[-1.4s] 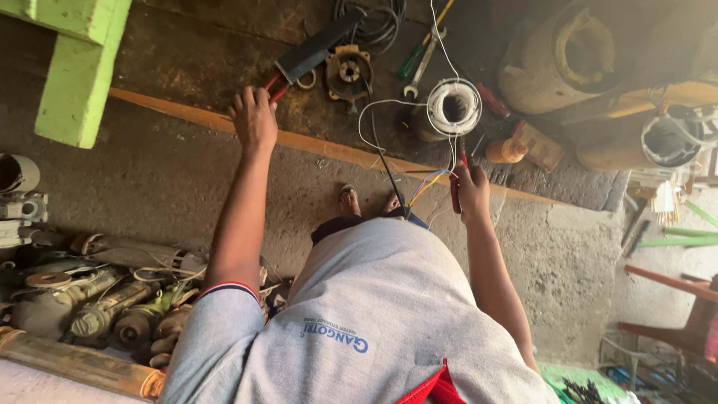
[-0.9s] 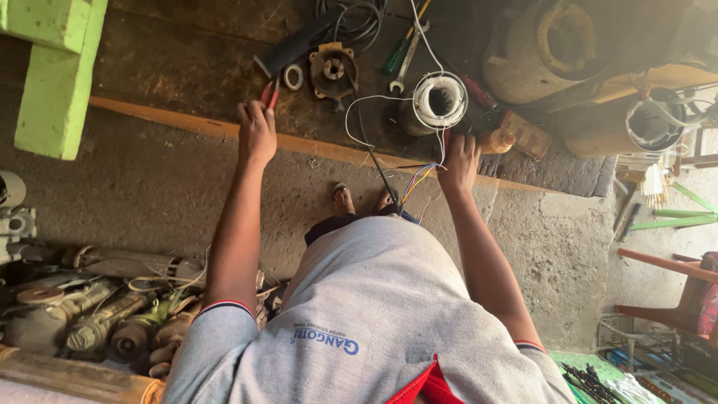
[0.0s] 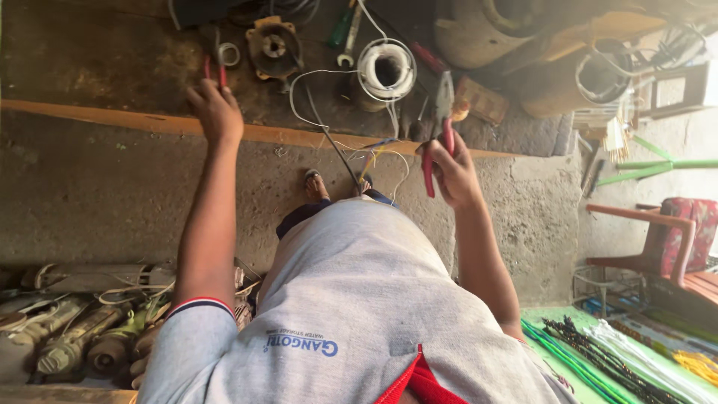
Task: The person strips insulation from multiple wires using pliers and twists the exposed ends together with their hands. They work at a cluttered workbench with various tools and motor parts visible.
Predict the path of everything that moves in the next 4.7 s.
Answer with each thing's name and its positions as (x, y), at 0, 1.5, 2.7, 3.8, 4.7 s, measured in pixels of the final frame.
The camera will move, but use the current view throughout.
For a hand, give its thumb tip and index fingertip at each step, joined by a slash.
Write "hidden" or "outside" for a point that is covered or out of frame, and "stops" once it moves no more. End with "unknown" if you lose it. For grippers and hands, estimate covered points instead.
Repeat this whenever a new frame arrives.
red-handled combination pliers: (442, 129) (408, 157) (407, 149) (404, 147) (446, 181)
slim pincers with worn red grips: (214, 65) (235, 81) stops
black cable with yellow and blue wires: (368, 164) (375, 155) (380, 144) (390, 163) (390, 163)
pair of white stator lead wires: (394, 120) (402, 122) (414, 120) stops
left hand: (226, 84)/(214, 82) (390, 154)/(385, 153) (397, 153)/(393, 145) (436, 176)/(433, 172) (377, 112)/(370, 113)
right hand: (435, 144)/(433, 132) (415, 177)/(419, 170) (402, 169)/(402, 165) (405, 170)/(405, 160) (450, 200)/(463, 193)

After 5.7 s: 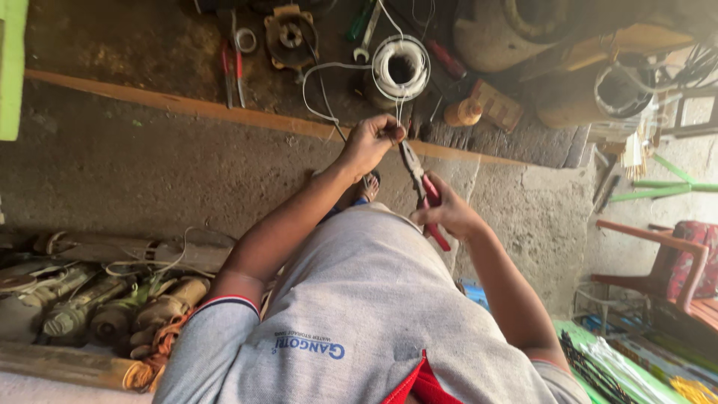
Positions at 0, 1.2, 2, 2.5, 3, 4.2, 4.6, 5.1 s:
red-handled combination pliers: (422, 189) (420, 190) (418, 190) (414, 170) (436, 148) (422, 101) (431, 101) (431, 101)
roll of black electrical tape: (245, 40) (245, 40) (245, 40) (245, 40) (245, 40) (245, 40) (245, 40) (262, 46)
black cable with yellow and blue wires: (378, 137) (368, 167) (368, 167) (364, 169) (372, 149) (354, 144) stops
pair of white stator lead wires: (398, 112) (395, 107) (395, 112) (394, 108) (384, 101) stops
left hand: (407, 131)/(404, 133) (399, 128)/(396, 133) (400, 131)/(394, 135) (399, 128)/(391, 134) (388, 118)/(386, 113) (368, 106)/(368, 96) (288, 83)/(285, 75) (271, 59)/(262, 45)
right hand: (413, 210)/(417, 179) (416, 199)/(422, 194) (415, 189)/(412, 193) (413, 185)/(425, 181) (428, 158)/(435, 147) (425, 129)/(428, 109) (415, 129)/(414, 118) (394, 123)/(393, 111)

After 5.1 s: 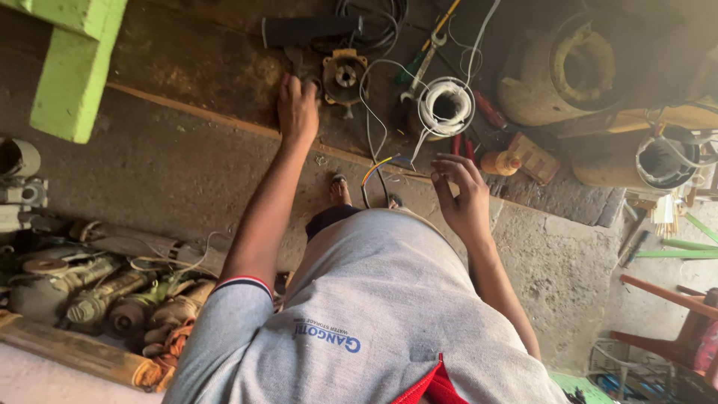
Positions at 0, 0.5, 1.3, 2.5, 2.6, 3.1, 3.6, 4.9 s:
roll of black electrical tape: (313, 86) (399, 151) (462, 192) (483, 220) (486, 213) (459, 181) (446, 161) (405, 175)
black cable with yellow and blue wires: (372, 171) (372, 171) hidden hidden (385, 199) (386, 190) (385, 186) (382, 196)
left hand: (317, 97)/(312, 84) (380, 161)/(388, 156) (434, 196)/(435, 182) (431, 187)/(425, 183) (426, 174)/(417, 157) (406, 177)/(417, 162) (412, 164)/(403, 167) (394, 167)/(389, 163)
right hand: (435, 174)/(436, 163) (407, 167)/(402, 149) (433, 204)/(446, 191) (467, 229)/(474, 221) (474, 217)/(475, 211) (472, 173)/(448, 167) (461, 157)/(438, 148) (405, 183)/(405, 184)

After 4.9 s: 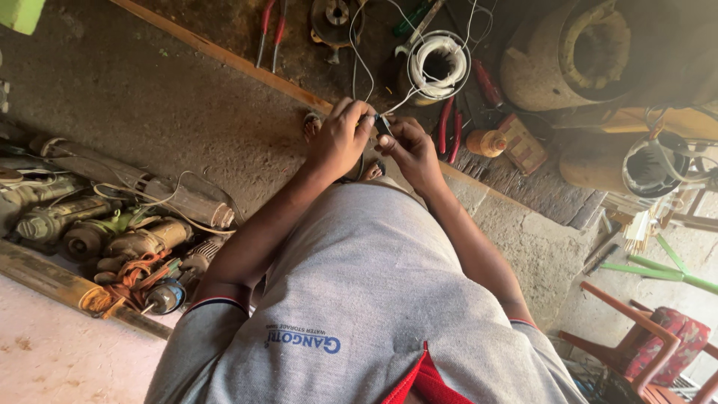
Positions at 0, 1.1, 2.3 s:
roll of black electrical tape: (383, 126) (395, 137) (393, 126)
right hand: (383, 139)/(383, 141) (395, 146)/(396, 149) (399, 140)/(396, 149)

